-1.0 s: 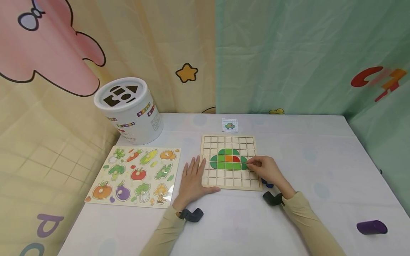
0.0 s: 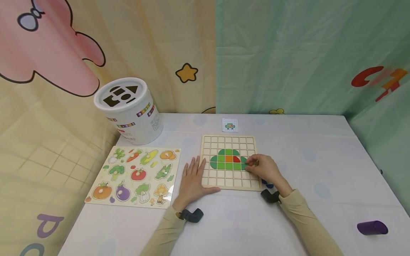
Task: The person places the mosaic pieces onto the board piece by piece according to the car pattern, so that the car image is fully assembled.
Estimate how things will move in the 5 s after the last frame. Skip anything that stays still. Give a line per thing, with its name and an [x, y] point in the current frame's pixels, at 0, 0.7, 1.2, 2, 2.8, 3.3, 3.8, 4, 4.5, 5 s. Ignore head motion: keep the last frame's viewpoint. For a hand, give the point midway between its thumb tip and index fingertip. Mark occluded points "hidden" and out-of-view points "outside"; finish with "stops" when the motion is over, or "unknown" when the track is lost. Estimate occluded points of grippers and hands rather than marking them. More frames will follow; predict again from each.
blue semicircle mosaic piece: [263, 181] [263, 181] [265, 176] [266, 173] [266, 173] [267, 171] stops
right hand: [245, 167] [268, 169] [264, 177] [265, 175] [265, 175] [266, 173] stops

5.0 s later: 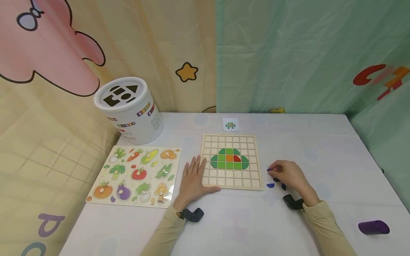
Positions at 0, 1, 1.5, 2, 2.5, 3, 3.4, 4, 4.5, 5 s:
blue semicircle mosaic piece: [270, 170] [231, 169] [220, 172] stops
blue semicircle mosaic piece: [270, 186] [270, 186] [270, 186] [270, 186] [270, 186] [270, 186] [270, 186] [269, 184] [270, 186] [256, 181]
right hand: [269, 173] [232, 172] [220, 173] [221, 173] [220, 174] [233, 173] [266, 171] [271, 187] [272, 188] [255, 184]

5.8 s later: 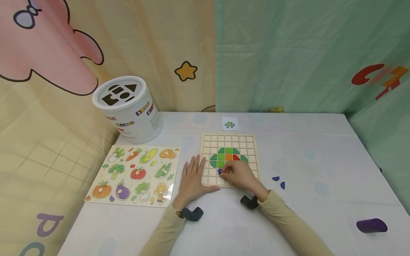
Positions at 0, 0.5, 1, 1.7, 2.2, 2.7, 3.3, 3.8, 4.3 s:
right hand: [220, 176] [220, 174] [221, 174] [246, 167] [277, 168] [275, 182] [275, 178] [275, 177] [270, 175]

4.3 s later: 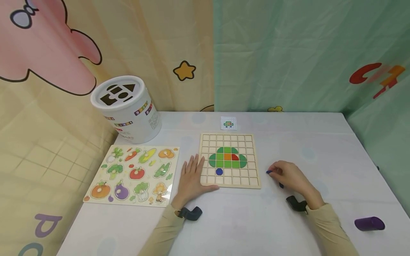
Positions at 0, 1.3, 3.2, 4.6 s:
blue semicircle mosaic piece: [269, 171] [235, 171] stops
blue semicircle mosaic piece: [281, 186] [281, 186] [280, 182] [255, 176]
right hand: [269, 175] [235, 173] [279, 186] [253, 180]

